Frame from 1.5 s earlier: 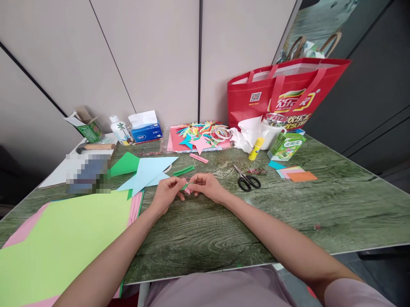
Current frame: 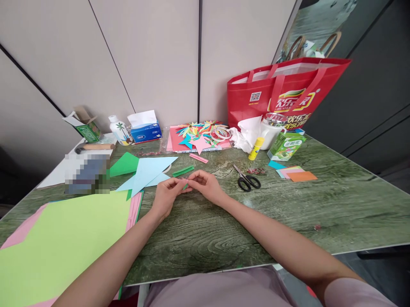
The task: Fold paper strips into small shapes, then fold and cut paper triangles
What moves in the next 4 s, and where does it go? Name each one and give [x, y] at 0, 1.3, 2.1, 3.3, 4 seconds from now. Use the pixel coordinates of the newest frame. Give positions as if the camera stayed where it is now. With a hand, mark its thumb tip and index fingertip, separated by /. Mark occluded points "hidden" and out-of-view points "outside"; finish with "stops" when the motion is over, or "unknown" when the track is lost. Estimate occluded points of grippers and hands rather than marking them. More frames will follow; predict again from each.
left hand: [189, 182]/[188, 185] [186, 184]/[188, 181] [186, 187]/[189, 183] stops

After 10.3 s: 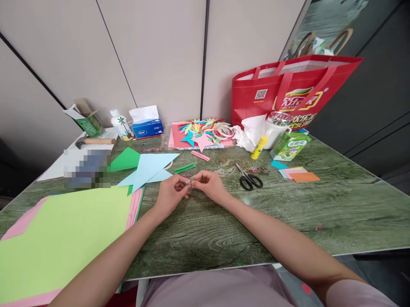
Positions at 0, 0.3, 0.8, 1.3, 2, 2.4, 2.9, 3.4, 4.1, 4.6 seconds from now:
left hand: [194, 186]/[190, 184] [193, 185]/[187, 185] [190, 179]/[189, 184] [192, 182]/[190, 182] [192, 182]/[188, 183] [192, 182]/[189, 183] [191, 182]/[188, 185] [192, 184]/[189, 185] [188, 176]/[189, 182] [191, 178]/[189, 188]

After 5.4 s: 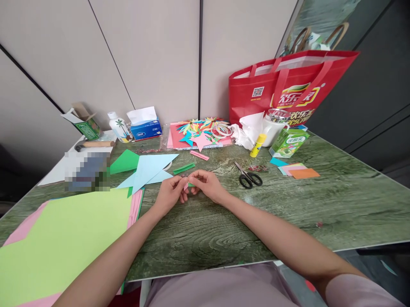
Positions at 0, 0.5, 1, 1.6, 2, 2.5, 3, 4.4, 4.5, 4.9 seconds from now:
small pink and green folded paper star: [188, 185] [185, 179] [186, 180] [188, 182] [186, 178] [185, 178] [186, 176] [184, 175] stops
left hand: [190, 179]/[187, 191] [187, 176]/[184, 187] [187, 176]/[185, 187] [191, 183]/[190, 184] [183, 172]/[186, 184] [187, 178]/[184, 178] [186, 176]/[186, 182] [183, 170]/[182, 179] [183, 170]/[182, 178] [188, 174]/[185, 177]
right hand: [189, 178]/[189, 181] [188, 181]/[190, 183] [187, 183]/[189, 184] [187, 187]/[189, 190] [187, 181]/[189, 185] [187, 175]/[189, 179] [188, 171]/[189, 176] [186, 172]/[189, 176] [186, 173]/[188, 175] [186, 175]/[188, 179]

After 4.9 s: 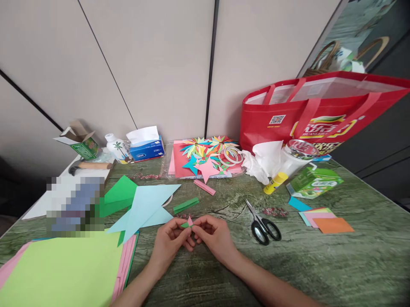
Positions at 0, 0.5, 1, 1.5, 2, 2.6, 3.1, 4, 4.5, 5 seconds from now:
pink paper strip: [204, 187] [204, 187] [204, 187] [204, 187] [204, 188] [191, 209] [192, 228] [195, 241] [198, 235] [199, 233]
left hand: [194, 228]/[190, 226] [194, 235]/[192, 233] [184, 225]/[182, 223] [182, 226]/[186, 227] [182, 226]/[187, 225] [187, 227]/[188, 220] [190, 230]/[190, 239] [203, 252]/[202, 259] [203, 246]/[201, 244] [201, 246]/[199, 230]
right hand: [192, 227]/[193, 229] [193, 233]/[196, 233] [195, 229]/[195, 228] [212, 188]/[210, 180] [210, 195]/[210, 194] [201, 213]/[201, 219] [197, 239]/[197, 240] [195, 242]/[195, 236] [197, 239]/[199, 234] [199, 236]/[201, 231]

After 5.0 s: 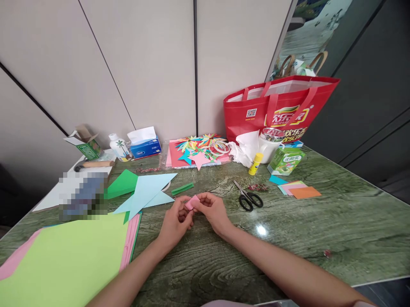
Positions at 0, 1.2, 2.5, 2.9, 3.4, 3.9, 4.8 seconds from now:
left hand: [194, 212]/[192, 202] [190, 206]/[189, 197] [192, 206]/[188, 205] [192, 207]/[188, 205] [193, 207]/[189, 206] [194, 208]/[190, 209] [193, 209]/[191, 213]

